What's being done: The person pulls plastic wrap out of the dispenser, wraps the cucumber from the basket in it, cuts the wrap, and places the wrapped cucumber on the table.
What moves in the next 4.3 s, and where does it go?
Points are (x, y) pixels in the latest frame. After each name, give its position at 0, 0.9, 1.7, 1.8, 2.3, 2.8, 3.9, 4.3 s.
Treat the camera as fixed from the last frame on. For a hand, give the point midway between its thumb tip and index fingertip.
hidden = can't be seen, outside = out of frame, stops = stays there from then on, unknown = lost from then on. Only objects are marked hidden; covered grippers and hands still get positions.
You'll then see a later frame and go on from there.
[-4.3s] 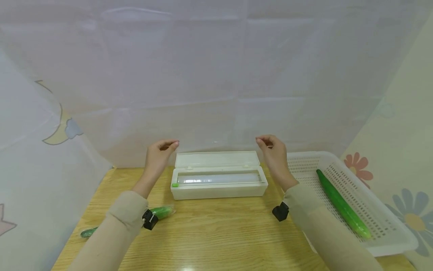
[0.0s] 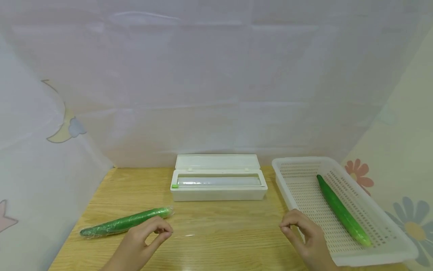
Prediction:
clear plastic wrap sheet: (223, 211) (221, 230) stops
left hand: (176, 236) outside outside outside outside (181, 261) (190, 227) (189, 227)
right hand: (285, 227) (274, 264) (269, 269) (269, 269) (269, 269) (269, 266) (292, 195) (304, 174)

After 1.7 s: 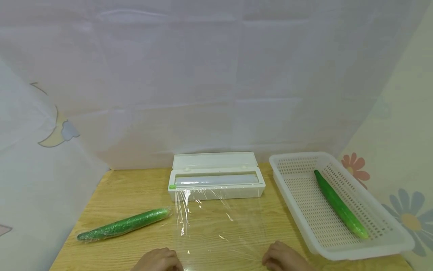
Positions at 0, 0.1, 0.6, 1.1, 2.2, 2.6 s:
left hand: outside outside outside (181, 262) (189, 228) (188, 227)
right hand: (270, 266) (269, 266) (269, 265) (269, 262) (290, 192) (301, 171)

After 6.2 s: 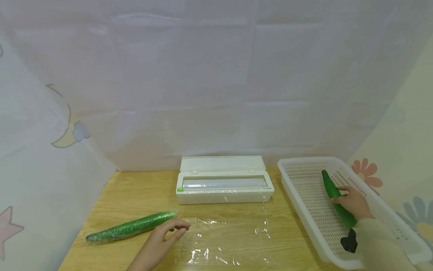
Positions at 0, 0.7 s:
green cucumber: (341, 206) (332, 193)
right hand: (341, 194) (329, 177)

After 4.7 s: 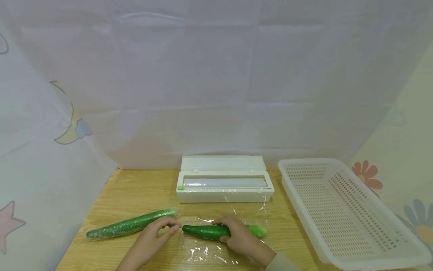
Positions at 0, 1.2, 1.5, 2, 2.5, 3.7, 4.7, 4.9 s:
clear plastic wrap sheet: (219, 244) (219, 244) (219, 244) (219, 244) (226, 240) (227, 220) (225, 215) (225, 213)
left hand: (184, 228) (194, 243) (186, 255) (185, 263) (180, 264) (185, 238) (190, 224) (190, 224)
right hand: (219, 234) (250, 235) (262, 245) (271, 253) (274, 267) (276, 239) (268, 221) (268, 223)

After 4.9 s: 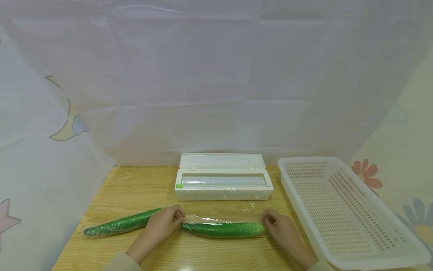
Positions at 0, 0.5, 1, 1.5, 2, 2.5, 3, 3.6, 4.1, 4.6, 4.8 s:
green cucumber: (223, 230) (223, 228) (222, 225) (223, 227) (224, 229) (223, 225) (224, 226) (225, 222) (223, 220) (224, 216) (223, 214)
clear plastic wrap sheet: (223, 213) (223, 213) (223, 210) (224, 210) (224, 210) (224, 209) (224, 209) (225, 207) (224, 206) stops
left hand: (189, 222) (188, 224) (195, 222) (197, 231) (198, 233) (198, 229) (200, 228) (200, 226) (200, 225) (198, 221) (199, 220)
right hand: (267, 222) (265, 224) (261, 225) (261, 220) (255, 228) (256, 224) (257, 227) (256, 220) (256, 220) (257, 214) (257, 213)

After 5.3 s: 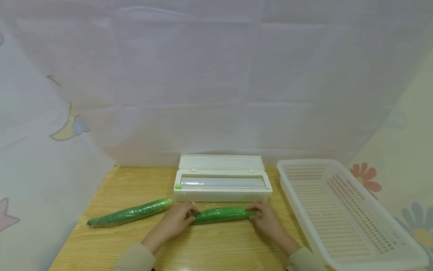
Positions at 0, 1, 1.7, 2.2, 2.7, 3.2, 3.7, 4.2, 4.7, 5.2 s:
clear plastic wrap sheet: (223, 203) (223, 200) (222, 201) (232, 199) stops
left hand: (201, 219) (201, 213) (196, 210) (182, 191) (185, 184) stops
right hand: (253, 215) (252, 213) (251, 213) (247, 211) (229, 206) (206, 199) (187, 190) (177, 190) (182, 190) (190, 188)

